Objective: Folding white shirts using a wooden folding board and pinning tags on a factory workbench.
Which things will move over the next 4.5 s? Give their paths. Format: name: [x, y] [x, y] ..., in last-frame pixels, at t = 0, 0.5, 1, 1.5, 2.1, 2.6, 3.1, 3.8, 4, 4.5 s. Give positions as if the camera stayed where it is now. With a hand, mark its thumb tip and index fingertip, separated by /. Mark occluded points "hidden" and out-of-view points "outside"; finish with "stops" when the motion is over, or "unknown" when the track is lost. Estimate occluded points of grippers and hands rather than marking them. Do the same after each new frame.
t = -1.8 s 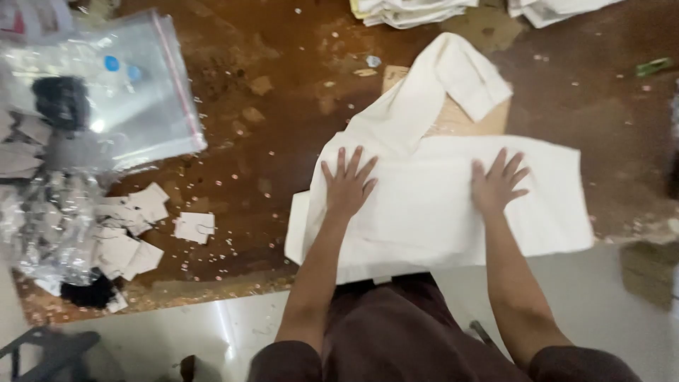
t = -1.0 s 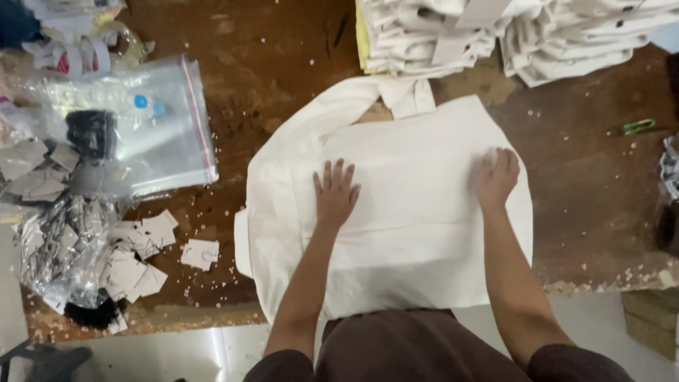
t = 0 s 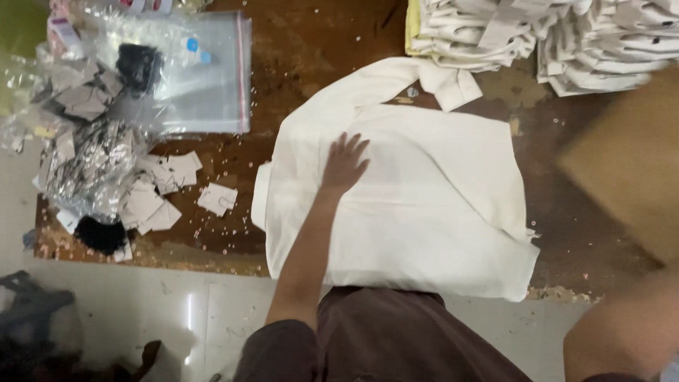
white long-sleeved shirt: [398, 191] [402, 211] [399, 211] [412, 199] [409, 200] [404, 253] [415, 203] [413, 205] [421, 191] [414, 182]
wooden folding board: [631, 170] [363, 217] [308, 208] [304, 206] [285, 207] stops
left hand: [368, 161]/[369, 141] [251, 256]/[261, 246] [254, 248]/[245, 234] [253, 242]/[243, 230] [308, 293]/[300, 282] [276, 316]/[249, 292] [280, 274]/[259, 262] [333, 235]/[332, 219] [323, 250]/[323, 230] [318, 128]/[305, 115]
right hand: [629, 177]/[636, 169] [423, 208]/[422, 202] [448, 188]/[464, 181] [470, 183]/[483, 168] [444, 299]/[433, 295] [479, 323]/[489, 318] [477, 292]/[486, 277] [404, 184]/[409, 166] [467, 202]/[475, 186] [497, 124]/[504, 104]

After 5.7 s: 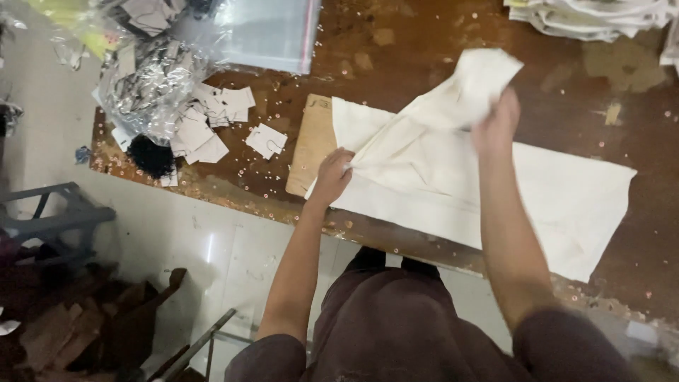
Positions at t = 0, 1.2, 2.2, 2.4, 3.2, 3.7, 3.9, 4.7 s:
white long-sleeved shirt: [462, 180] [461, 190] [458, 195] [436, 193] [379, 188] [357, 173] [349, 175] [381, 180]
wooden folding board: [315, 145] [315, 145] [315, 145] [315, 145] [315, 145] [309, 151] [326, 140] [454, 169]
left hand: [354, 170]/[355, 163] [427, 205]/[428, 187] [572, 278]/[578, 256] [511, 254]/[505, 247] [367, 219]/[362, 210] [309, 206]/[308, 211] [310, 213]/[307, 213] [384, 237]/[372, 232]
right hand: [488, 106]/[487, 101] [503, 168]/[515, 151] [590, 195]/[590, 185] [556, 186]/[551, 177] [361, 163]/[358, 159] [365, 131]/[374, 116] [375, 126]/[379, 113] [438, 207]/[441, 209]

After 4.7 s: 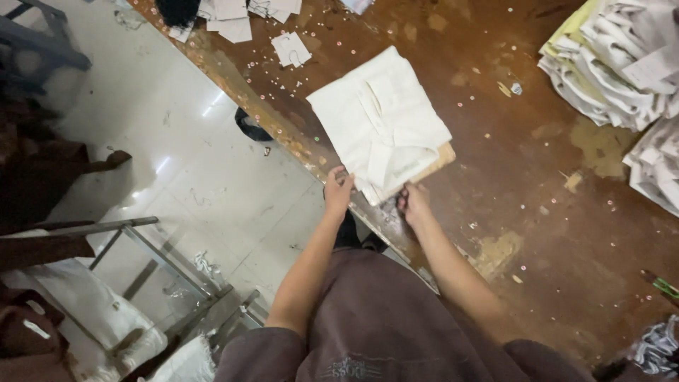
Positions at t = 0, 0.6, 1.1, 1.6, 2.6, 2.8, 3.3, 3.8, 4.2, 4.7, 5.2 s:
white long-sleeved shirt: [377, 122] [383, 114] [371, 91] [365, 83] [371, 83] [374, 82] [369, 84] stops
wooden folding board: [435, 162] [508, 187] stops
paper hang tag with black string: [291, 49] [291, 49] [291, 49] [287, 15] [413, 187] [388, 188] [366, 174] [357, 168] [367, 167] [379, 176] [362, 176]
left hand: [352, 173]/[343, 167] [353, 160]/[351, 168] [286, 69]/[282, 69] [268, 4]/[269, 4] [364, 147]/[370, 135] [363, 146]/[368, 138] [369, 143]/[373, 145] [368, 132]/[369, 133] [360, 115]/[364, 109] [365, 134]/[371, 119] [365, 153]/[380, 138]
right hand: [406, 183]/[408, 187] [509, 201]/[532, 195] [355, 111]/[371, 111] [353, 94]/[369, 101] [422, 161]/[422, 158] [392, 161]/[397, 155] [374, 156]/[372, 159] [366, 152]/[368, 146] [374, 165]/[374, 153] [361, 178]/[362, 172] [377, 166]/[376, 163]

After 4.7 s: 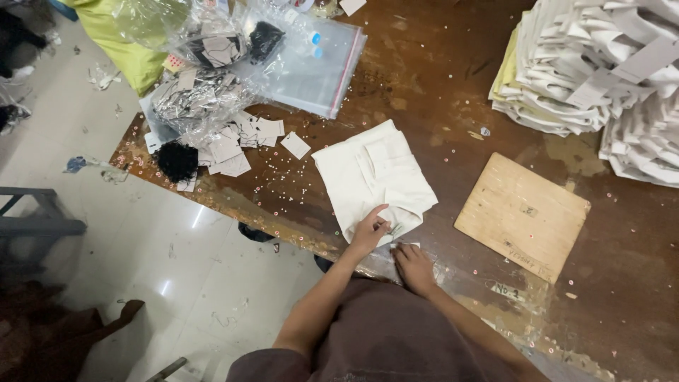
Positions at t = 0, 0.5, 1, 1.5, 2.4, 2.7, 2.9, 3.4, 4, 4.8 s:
white long-sleeved shirt: [375, 180] [375, 182] [376, 181] [377, 182] [375, 179] [375, 177] [375, 177] [374, 176] [377, 198] [526, 216]
paper hang tag with black string: [410, 248] [400, 257] [403, 251] [395, 245] [396, 233] [399, 234] [400, 232] [599, 112] outside outside
left hand: [389, 221]/[387, 205] [399, 240]/[405, 222] [394, 239]/[402, 225] [389, 232]/[396, 217] [393, 224]/[397, 211] [395, 219]/[398, 212] [383, 217]/[385, 209] [372, 226]/[370, 213] [378, 213]/[357, 201] [543, 214]/[527, 186]
right hand: [395, 257]/[394, 251] [406, 241]/[403, 239] [400, 232]/[397, 231] [394, 232]/[392, 230] [394, 228]/[391, 226] [396, 222]/[394, 218] [396, 225]/[404, 221] [393, 214]/[391, 206] [409, 185]/[415, 186] [623, 209]/[628, 195]

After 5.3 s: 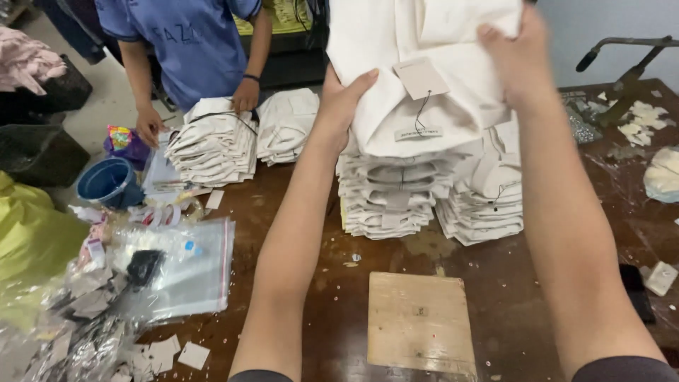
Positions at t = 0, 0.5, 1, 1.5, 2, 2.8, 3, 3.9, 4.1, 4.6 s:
white long-sleeved shirt: [424, 64] [404, 109] [406, 106] [407, 106] [407, 106] hidden hidden hidden hidden hidden
left hand: [379, 73]/[344, 54] [355, 123]/[336, 114] [344, 116]/[328, 109] [339, 142]/[329, 130] [353, 333]/[349, 323] outside outside outside outside outside
right hand: [474, 38]/[501, 13] [447, 107]/[457, 97] [484, 100]/[483, 101] [502, 118]/[492, 118] [466, 305]/[474, 298] outside outside outside unknown

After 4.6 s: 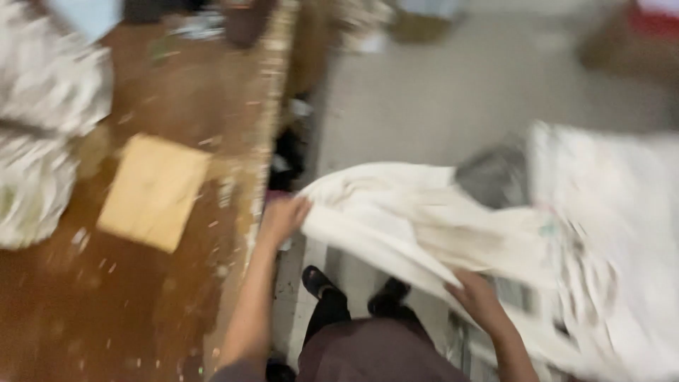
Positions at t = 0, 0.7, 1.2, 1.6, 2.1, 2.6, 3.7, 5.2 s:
wooden folding board: [155, 192] [155, 192] [155, 192] [155, 192] [155, 192] [150, 114] outside outside
white long-sleeved shirt: [408, 223] [159, 211] [136, 266] [155, 256] [158, 253] [125, 279] [156, 268] [62, 305]
left hand: [311, 204]/[300, 208] [181, 354]/[194, 350] [137, 336]/[120, 342] [117, 313]/[101, 317] [152, 252]/[138, 248] [161, 352]/[144, 352] [234, 373]/[230, 368] outside/[107, 381]
right hand: [451, 282]/[448, 275] [104, 176]/[89, 175] [162, 229]/[155, 213] [185, 171]/[177, 161] [176, 149]/[188, 140] [216, 94]/[227, 96] [242, 216]/[261, 220] [69, 319]/[63, 312]

